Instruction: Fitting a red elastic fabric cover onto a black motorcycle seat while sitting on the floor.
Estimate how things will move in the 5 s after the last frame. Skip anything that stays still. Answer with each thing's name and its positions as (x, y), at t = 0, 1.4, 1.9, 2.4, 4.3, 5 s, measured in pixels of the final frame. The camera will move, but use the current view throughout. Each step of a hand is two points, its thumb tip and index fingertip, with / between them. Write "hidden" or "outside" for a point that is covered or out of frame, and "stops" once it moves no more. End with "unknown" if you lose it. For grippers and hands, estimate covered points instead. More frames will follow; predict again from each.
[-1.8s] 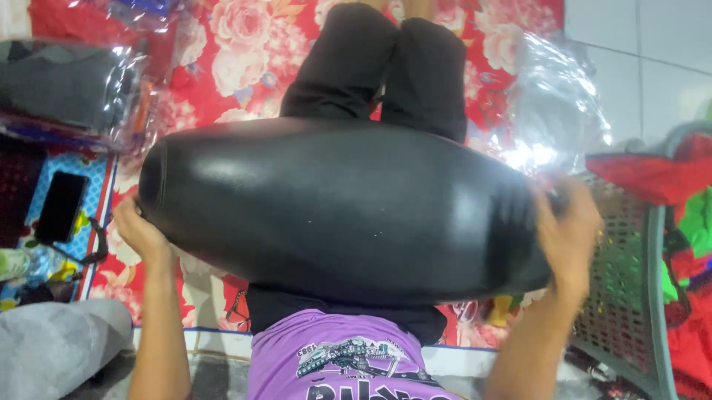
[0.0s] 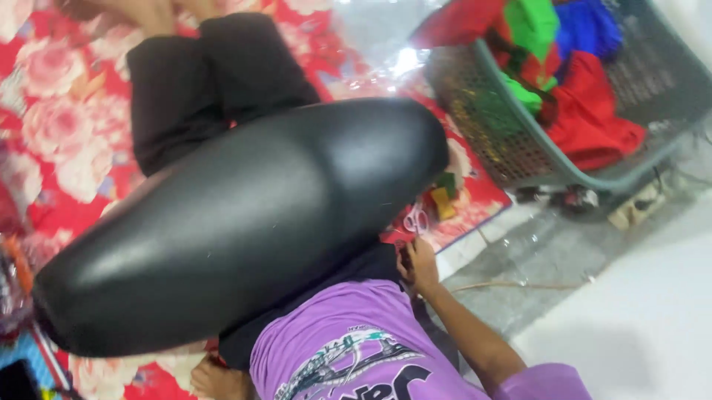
red fabric seat cover with black elastic trim: hidden hidden hidden hidden (627, 83) (327, 109)
right hand: (400, 255)/(404, 244) (393, 246)/(401, 241) (471, 176)/(471, 187) (600, 54)/(617, 42) outside (307, 143)/(307, 141)

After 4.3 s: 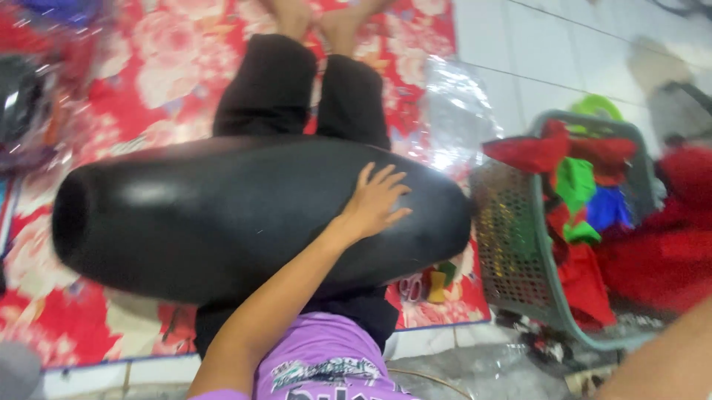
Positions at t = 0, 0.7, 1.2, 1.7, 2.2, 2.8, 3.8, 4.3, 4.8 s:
red fabric seat cover with black elastic trim: (659, 253) (457, 163) (361, 197) (300, 207) (256, 264) (282, 199) (325, 199) (332, 212) (325, 205)
left hand: (409, 212)/(405, 193) (394, 185)/(336, 134) (238, 138)/(217, 132) (126, 244)/(113, 208) (51, 257)/(57, 242) (21, 157)/(39, 105) (305, 174)/(309, 174) (294, 192)/(292, 201) (329, 189)/(335, 174)
right hand: outside/(686, 113) (448, 180)/(450, 178) (309, 287)/(322, 299) (389, 209)/(405, 181) (370, 275)/(384, 227) (431, 177)/(438, 160) (375, 184)/(360, 190) (392, 182)/(396, 191) (381, 179)/(389, 181)

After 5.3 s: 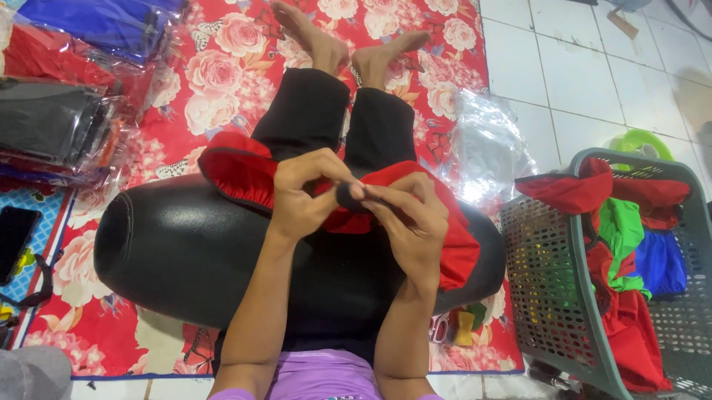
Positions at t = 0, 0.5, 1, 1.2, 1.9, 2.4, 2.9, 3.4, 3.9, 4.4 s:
red fabric seat cover with black elastic trim: (350, 206) (349, 208) (346, 209) (347, 207) (342, 206) (348, 204) (348, 200) (350, 199) (340, 204) (336, 203)
left hand: (368, 186)/(361, 187) (337, 166)/(343, 193) (351, 182)/(353, 175) (337, 161)/(340, 176) (336, 158)/(335, 178) (324, 155)/(318, 175) (310, 150)/(306, 169) (314, 153)/(309, 169) (333, 171)/(335, 181) (316, 150)/(321, 170)
right hand: (365, 197)/(367, 189) (394, 177)/(383, 206) (388, 181)/(380, 191) (382, 179)/(392, 177) (388, 178)/(386, 182) (421, 177)/(426, 183) (461, 185)/(470, 186) (452, 184)/(461, 184) (408, 187)/(401, 186) (436, 184)/(419, 203)

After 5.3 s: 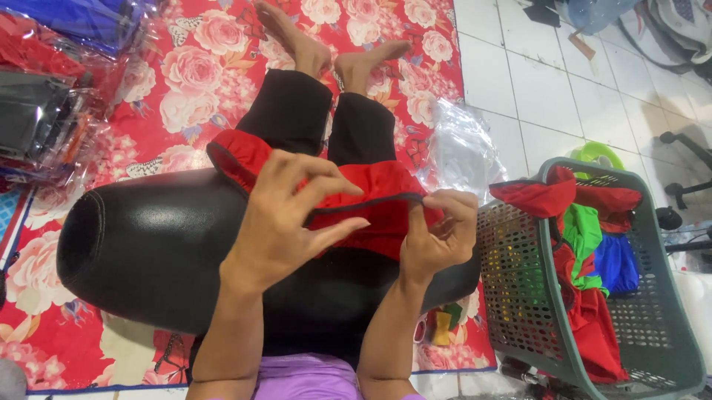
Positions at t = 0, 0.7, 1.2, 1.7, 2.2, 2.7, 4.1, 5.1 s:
red fabric seat cover with black elastic trim: (345, 202) (346, 205) (344, 203) (332, 209) (332, 208) (333, 209) (336, 203) (329, 211)
left hand: (363, 218)/(355, 189) (340, 170)/(334, 189) (298, 159)/(292, 179) (327, 181)/(315, 202) (305, 161)/(303, 190) (326, 178)/(333, 176) (316, 166)/(310, 188) (312, 173)/(316, 199)
right hand: (416, 200)/(431, 204) (428, 190)/(436, 196) (450, 189)/(456, 196) (389, 207)/(391, 202) (440, 191)/(425, 200) (390, 208)/(406, 192) (424, 187)/(427, 193) (424, 190)/(409, 201)

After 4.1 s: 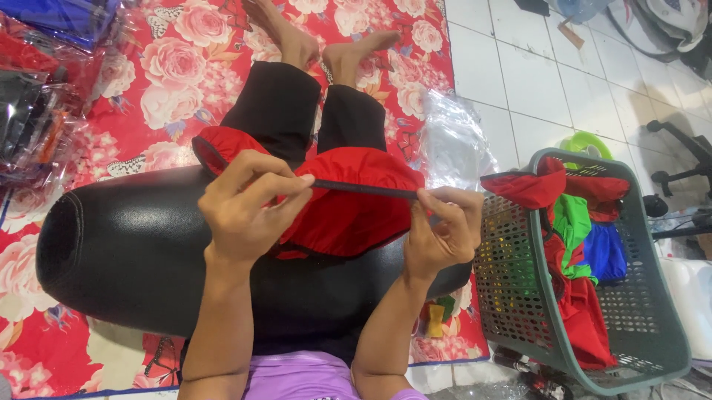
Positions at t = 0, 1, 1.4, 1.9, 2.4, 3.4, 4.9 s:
red fabric seat cover with black elastic trim: (328, 200) (321, 209) (323, 214) (327, 208) (326, 206) (315, 209) (320, 217)
left hand: (308, 162)/(302, 185) (304, 170)/(308, 197) (323, 201)/(321, 192) (314, 206)/(328, 180) (329, 184)/(334, 191) (295, 177)/(283, 185) (308, 187)/(310, 194)
right hand: (417, 183)/(420, 190) (417, 186)/(402, 197) (400, 202)/(390, 187) (412, 193)/(421, 200) (384, 196)/(395, 198) (399, 229)/(410, 211) (401, 196)/(406, 195)

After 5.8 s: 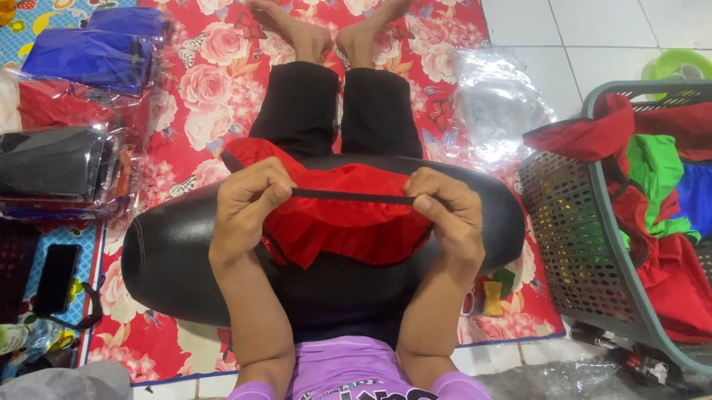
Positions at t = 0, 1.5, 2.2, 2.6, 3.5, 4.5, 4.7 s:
red fabric seat cover with black elastic trim: (334, 211) (331, 209) (326, 200) (329, 205) (323, 207) (318, 190) (333, 173)
left hand: (291, 179)/(293, 206) (320, 185)/(323, 196) (260, 175)/(262, 183) (311, 189)/(309, 189) (303, 176)/(306, 188) (322, 188)/(328, 201) (328, 199)/(327, 212)
right hand: (420, 196)/(409, 209) (381, 180)/(383, 187) (419, 177)/(428, 183) (392, 184)/(395, 180) (399, 197)/(409, 193) (398, 178)/(404, 181) (448, 170)/(452, 180)

